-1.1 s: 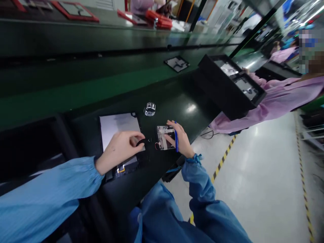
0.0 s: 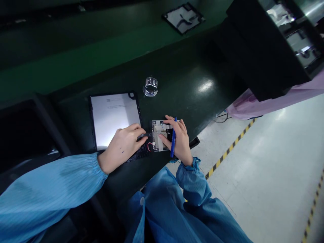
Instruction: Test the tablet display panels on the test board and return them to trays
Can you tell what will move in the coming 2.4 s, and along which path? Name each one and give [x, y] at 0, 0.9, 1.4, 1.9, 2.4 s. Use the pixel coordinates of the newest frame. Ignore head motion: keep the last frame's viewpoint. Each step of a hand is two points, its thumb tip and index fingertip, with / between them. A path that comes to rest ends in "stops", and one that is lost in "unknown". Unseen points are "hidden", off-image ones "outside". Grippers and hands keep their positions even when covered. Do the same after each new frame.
blue pen: [174, 138] [174, 138] [174, 138] [174, 135] [165, 135]
right hand: [161, 134]/[163, 123] [162, 133]/[163, 124] [161, 133]/[163, 124] [160, 133]/[164, 122] [155, 129]/[163, 115]

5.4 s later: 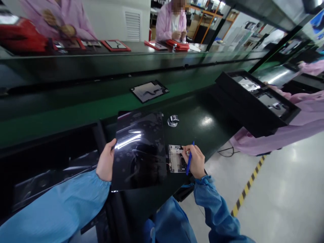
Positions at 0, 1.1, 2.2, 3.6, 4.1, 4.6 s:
blue pen: [190, 159] [167, 158] [182, 135] [180, 127] [169, 120] [175, 119]
tablet display panel: [139, 150] [140, 146] [145, 149] [145, 162] [141, 157] [144, 159]
clear protective film: [139, 150] [140, 146] [145, 149] [109, 120] [119, 126] [141, 154]
left hand: [118, 139]/[128, 138] [117, 142]/[132, 137] [120, 146]/[134, 140] [128, 147]/[139, 145] unknown
right hand: [186, 150]/[186, 154] [150, 155]/[169, 129] [171, 125]/[173, 132] [164, 128]/[165, 108] [165, 113]/[156, 111] [177, 109]/[164, 112]

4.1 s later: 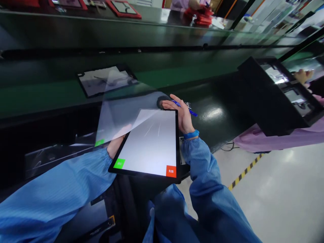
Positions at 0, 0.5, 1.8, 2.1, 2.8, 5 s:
blue pen: [184, 108] [191, 107] [200, 152] [197, 152] [185, 152] [202, 119]
tablet display panel: [149, 143] [152, 145] hidden [171, 140] [183, 141] outside
clear protective film: [129, 108] [149, 140] hidden [149, 141] [149, 139] hidden
right hand: [182, 98]/[170, 96] [196, 96]/[180, 98] [194, 142]/[190, 141] [191, 141]/[187, 141] [178, 152]/[179, 148] [199, 113]/[200, 108]

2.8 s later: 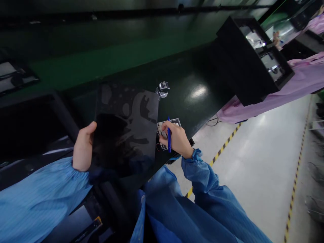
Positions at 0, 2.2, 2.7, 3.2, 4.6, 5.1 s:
blue pen: [169, 135] [183, 97] [179, 99] [183, 95] [184, 133] [173, 136]
tablet display panel: [126, 130] hidden [53, 14] hidden hidden hidden
tablet display panel: [28, 135] [28, 135] [28, 135] [28, 135] outside [133, 122]
test circuit board: [169, 134] [172, 135] [172, 135] [172, 135] [172, 135] [177, 124]
left hand: [97, 122]/[96, 115] outside [83, 60]/[81, 46] unknown
right hand: [161, 137]/[162, 132] [179, 91]/[180, 85] [178, 91]/[179, 87] [178, 91]/[180, 83] [173, 126]/[171, 120] [164, 137]/[164, 126]

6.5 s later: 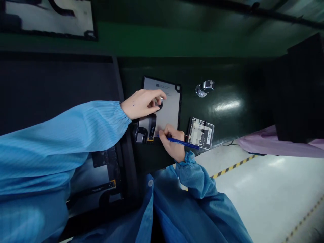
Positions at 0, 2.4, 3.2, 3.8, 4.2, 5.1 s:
blue pen: [182, 143] [208, 132] [208, 118] [208, 107] [181, 155] [205, 143]
tablet display panel: [159, 111] [171, 124] [164, 109] [164, 111] [164, 122] [161, 116]
test circuit board: [201, 134] [201, 134] [201, 134] [201, 134] [201, 134] [191, 135]
left hand: [157, 108]/[165, 100] [175, 115]/[173, 119] [184, 117]/[182, 112] [187, 114]/[185, 104] [179, 113]/[174, 108] [184, 130]/[182, 128]
right hand: [161, 131]/[169, 139] [196, 124]/[188, 112] unknown

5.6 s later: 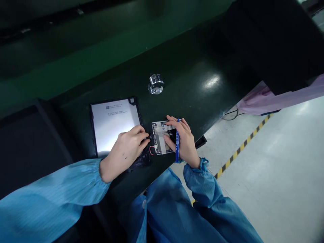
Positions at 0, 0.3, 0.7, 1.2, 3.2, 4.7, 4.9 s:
blue pen: [178, 140] [178, 142] [178, 141] [169, 137] [185, 142] [142, 150] [144, 150]
tablet display panel: [118, 135] [118, 133] [119, 134] [120, 136] [116, 140] [109, 132] [108, 133]
test circuit board: [165, 137] [164, 138] [166, 138] [165, 138] [166, 140] [135, 159] [135, 159]
left hand: [148, 137]/[149, 139] [148, 137]/[148, 142] [149, 137]/[149, 140] [149, 137]/[149, 140] [80, 125]/[95, 122] [73, 125]/[101, 121] [72, 125]/[99, 121]
right hand: [165, 136]/[165, 126] [165, 135]/[166, 126] [166, 135]/[165, 126] [157, 132]/[164, 119] [179, 127]/[175, 129] [121, 144]/[146, 104] [126, 143]/[146, 107]

